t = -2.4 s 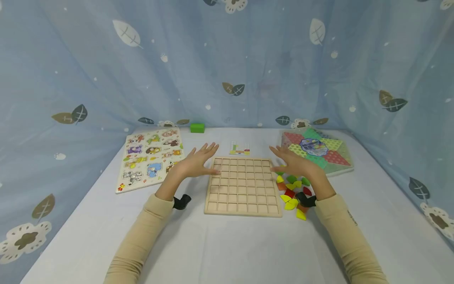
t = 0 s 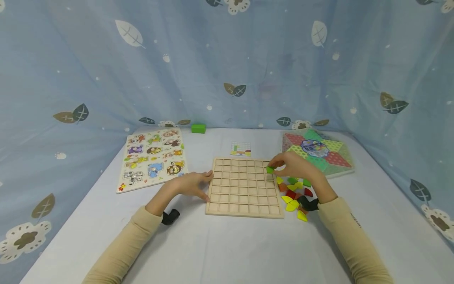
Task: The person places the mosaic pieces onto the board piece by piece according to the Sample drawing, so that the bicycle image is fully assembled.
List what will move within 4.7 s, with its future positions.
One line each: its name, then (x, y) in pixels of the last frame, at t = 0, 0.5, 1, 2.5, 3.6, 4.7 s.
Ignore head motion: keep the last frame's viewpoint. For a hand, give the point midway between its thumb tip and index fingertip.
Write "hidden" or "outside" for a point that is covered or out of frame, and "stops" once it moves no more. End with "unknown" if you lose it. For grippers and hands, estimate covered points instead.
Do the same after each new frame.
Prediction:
green square mosaic piece: (270, 170) (249, 168) (232, 170) (226, 174) stops
right hand: (271, 171) (248, 170) (231, 172) (234, 173) (289, 182) (289, 182)

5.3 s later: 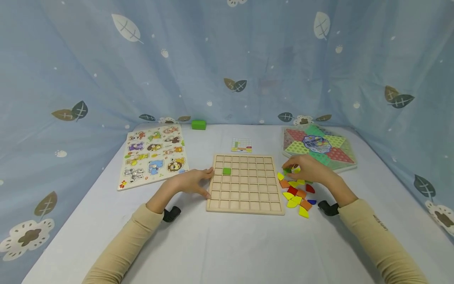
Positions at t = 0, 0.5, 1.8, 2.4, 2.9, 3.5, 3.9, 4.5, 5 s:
green square mosaic piece: (287, 170) (267, 169) (226, 173) (225, 177) stops
right hand: (285, 174) (264, 172) (222, 177) (221, 181) (222, 180) (247, 171) (273, 168) (287, 168) (288, 172)

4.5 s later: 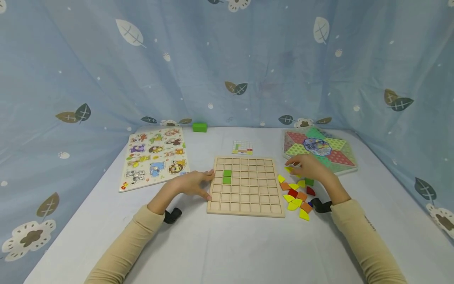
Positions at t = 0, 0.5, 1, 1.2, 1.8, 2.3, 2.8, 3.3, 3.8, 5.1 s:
yellow quarter-circle mosaic piece: (289, 170) (289, 171) (288, 169) (285, 167) (266, 165) (249, 168) (235, 172) stops
right hand: (288, 170) (288, 174) (286, 171) (284, 170) (263, 169) (244, 172) (232, 174) (232, 174) (235, 174) (309, 185)

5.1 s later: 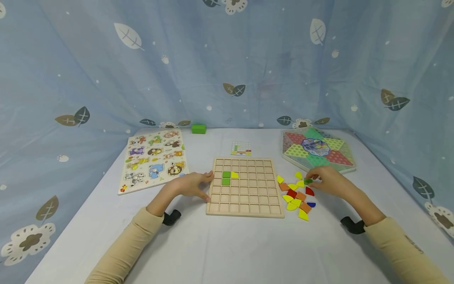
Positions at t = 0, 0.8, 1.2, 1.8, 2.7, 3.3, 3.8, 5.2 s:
green square mosaic piece: (309, 181) (307, 181) (293, 176) (265, 177) (225, 185) (224, 190) stops
right hand: (308, 185) (308, 183) (294, 181) (265, 181) (225, 187) (224, 193) (227, 188) (279, 180)

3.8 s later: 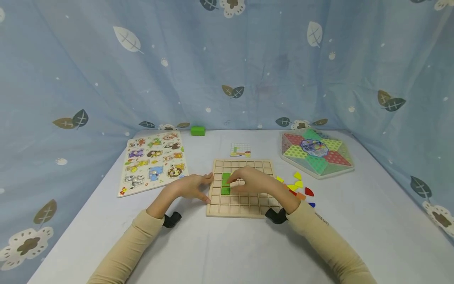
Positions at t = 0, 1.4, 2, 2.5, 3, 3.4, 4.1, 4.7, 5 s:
yellow quarter-circle mosaic piece: (279, 180) (278, 180) (281, 181) (275, 179) (248, 185) (229, 194) (216, 199) stops
right hand: (227, 189) (278, 181) (282, 183) (276, 180) (247, 188) (228, 195) (214, 201) (214, 202) (219, 200)

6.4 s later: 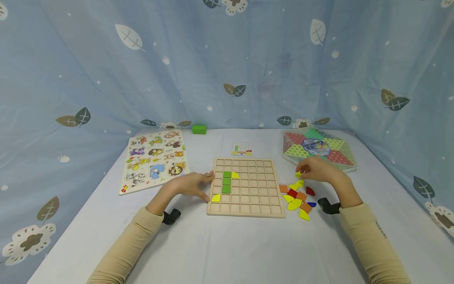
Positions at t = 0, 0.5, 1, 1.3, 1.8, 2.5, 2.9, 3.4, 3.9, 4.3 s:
yellow quarter-circle mosaic piece: (299, 174) (299, 175) (298, 174) (298, 173) (291, 165) (263, 175) (246, 187) (230, 192) (224, 197) (224, 199)
right hand: (299, 177) (299, 177) (297, 178) (297, 177) (290, 168) (262, 179) (244, 190) (227, 196) (221, 200) (223, 201)

